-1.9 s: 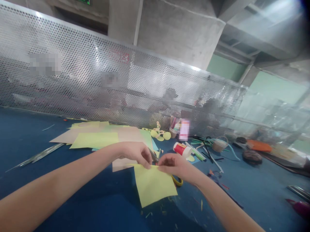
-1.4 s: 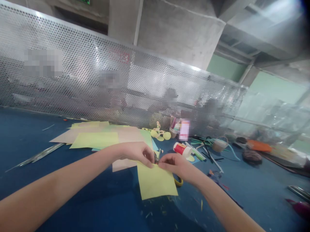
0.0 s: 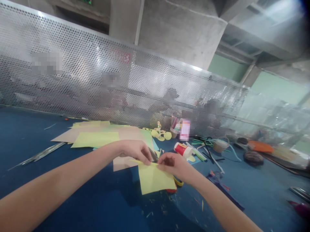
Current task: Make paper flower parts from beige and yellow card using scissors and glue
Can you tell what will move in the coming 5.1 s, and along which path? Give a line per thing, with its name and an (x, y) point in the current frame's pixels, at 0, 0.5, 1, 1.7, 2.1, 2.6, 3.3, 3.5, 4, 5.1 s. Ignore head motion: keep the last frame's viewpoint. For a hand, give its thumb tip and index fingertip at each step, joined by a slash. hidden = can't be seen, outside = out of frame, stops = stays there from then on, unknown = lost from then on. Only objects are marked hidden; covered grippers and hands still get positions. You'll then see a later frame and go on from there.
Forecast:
yellow card rolled into a stem: (156, 178) (156, 180) (155, 172) (154, 170) (153, 172) (152, 172) (153, 172) (153, 172) stops
left hand: (151, 166)/(152, 164) (152, 170)/(151, 168) (151, 166)/(149, 163) (152, 162)/(149, 165) (150, 167)/(149, 166) (150, 170)/(149, 166) (151, 171)/(150, 168) (150, 173)/(147, 168) (152, 169)/(152, 168) (153, 171)/(153, 168)
right hand: (158, 166)/(159, 166) (158, 168)/(157, 171) (161, 156)/(159, 165) (161, 164)/(158, 164) (160, 166)/(158, 167) (160, 168)/(158, 167) (161, 165)/(159, 165) (160, 165)/(158, 164) (162, 164)/(160, 163) (162, 162)/(161, 162)

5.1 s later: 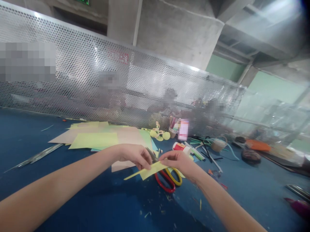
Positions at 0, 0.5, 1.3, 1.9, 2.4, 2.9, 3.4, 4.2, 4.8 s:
yellow card rolled into a stem: (151, 170) (149, 170) (148, 170) (148, 176) (151, 177) (152, 174) (150, 170) (150, 172) (150, 173)
blue hot glue gun: (216, 179) (216, 179) (216, 179) (216, 179) (216, 179) (216, 179) (212, 181) (180, 160) (179, 160)
left hand: (152, 171)/(152, 169) (151, 175)/(149, 171) (152, 171)/(151, 170) (159, 172)/(157, 172) (162, 171)/(159, 172) (162, 162)/(161, 167) (158, 160)/(161, 155) stops
right hand: (160, 162)/(159, 162) (160, 164)/(158, 164) (161, 161)/(160, 160) (162, 160)/(160, 159) (162, 160)/(161, 159) (203, 156)/(205, 158) (223, 189)/(219, 188) (181, 169)/(184, 182) (179, 170)/(185, 185)

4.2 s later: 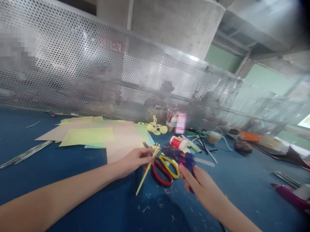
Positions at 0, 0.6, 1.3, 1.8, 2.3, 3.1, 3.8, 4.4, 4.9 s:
yellow card rolled into a stem: (147, 169) (147, 170) (147, 169) (150, 171) (160, 161) (158, 164) (155, 160) (147, 161) (153, 161)
blue hot glue gun: (182, 159) (180, 159) (201, 165) (212, 174) stops
left hand: (156, 159)/(160, 152) (156, 159)/(160, 152) (156, 159)/(161, 153) (162, 163)/(167, 160) (160, 164)/(161, 162) (151, 169)/(161, 171) (150, 158)/(150, 158) (148, 162)/(149, 163) (149, 160)/(147, 164)
right hand: (180, 165)/(183, 179) (179, 167)/(184, 182) (195, 172)/(197, 181) (197, 162)/(192, 158) (165, 158)/(167, 163) (164, 168)/(166, 172) (165, 164)/(164, 168) (160, 161)/(161, 165) (159, 164)/(158, 167)

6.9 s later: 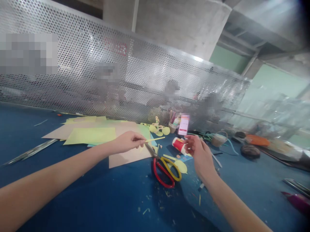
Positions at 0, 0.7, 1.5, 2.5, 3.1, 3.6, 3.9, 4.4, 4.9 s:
yellow card rolled into a stem: (149, 140) (153, 153) (154, 156) (154, 151) (153, 149) (150, 145) stops
left hand: (147, 142)/(146, 146) (146, 153)/(152, 156) (146, 155)/(148, 155) (150, 137)/(149, 141) (153, 144)/(155, 146) (151, 139)/(153, 141) stops
right hand: (192, 135)/(184, 139) (166, 154)/(164, 154) (164, 158)/(162, 157) (159, 159)/(157, 166) (160, 157)/(153, 164) (157, 162)/(153, 171) (158, 159)/(154, 170) (160, 162)/(156, 172) (159, 168)/(154, 174)

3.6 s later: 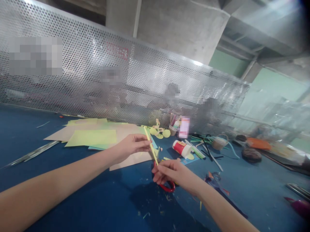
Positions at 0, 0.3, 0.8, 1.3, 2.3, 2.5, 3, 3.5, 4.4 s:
yellow card rolled into a stem: (152, 148) (151, 148) (152, 149) (153, 150) (152, 154) (152, 154) (153, 154) (155, 155) (156, 157)
left hand: (152, 143)/(154, 144) (152, 141)/(153, 143) (152, 142)/(155, 144) (152, 143)/(155, 145) (149, 134)/(151, 137) (147, 132)/(149, 134) (148, 133)/(150, 135) (153, 146)/(157, 146) (155, 150)/(158, 149)
right hand: (158, 165)/(154, 174) (160, 162)/(155, 173) (161, 166)/(157, 176) (160, 172)/(155, 177) (157, 176)/(156, 185) (158, 176)/(156, 185) (159, 173)/(158, 182) (160, 169)/(153, 173) (160, 168)/(155, 175)

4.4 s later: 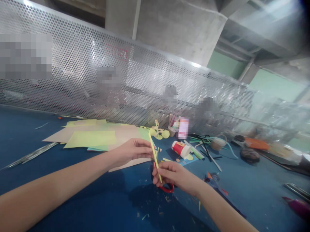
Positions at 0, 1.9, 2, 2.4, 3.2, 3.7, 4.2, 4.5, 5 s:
blue hot glue gun: (213, 182) (215, 187) (215, 186) (217, 177) (189, 173) (188, 172) (187, 173) (184, 175) (222, 172)
left hand: (153, 151)/(157, 150) (155, 156)/(160, 156) (155, 157)/(160, 157) (158, 159)/(163, 159) (159, 162)/(159, 168) (158, 163)/(159, 169) (157, 163)/(160, 169) (157, 163)/(160, 168) (156, 158)/(159, 166)
right hand: (158, 169)/(154, 176) (217, 194)/(218, 189) unknown

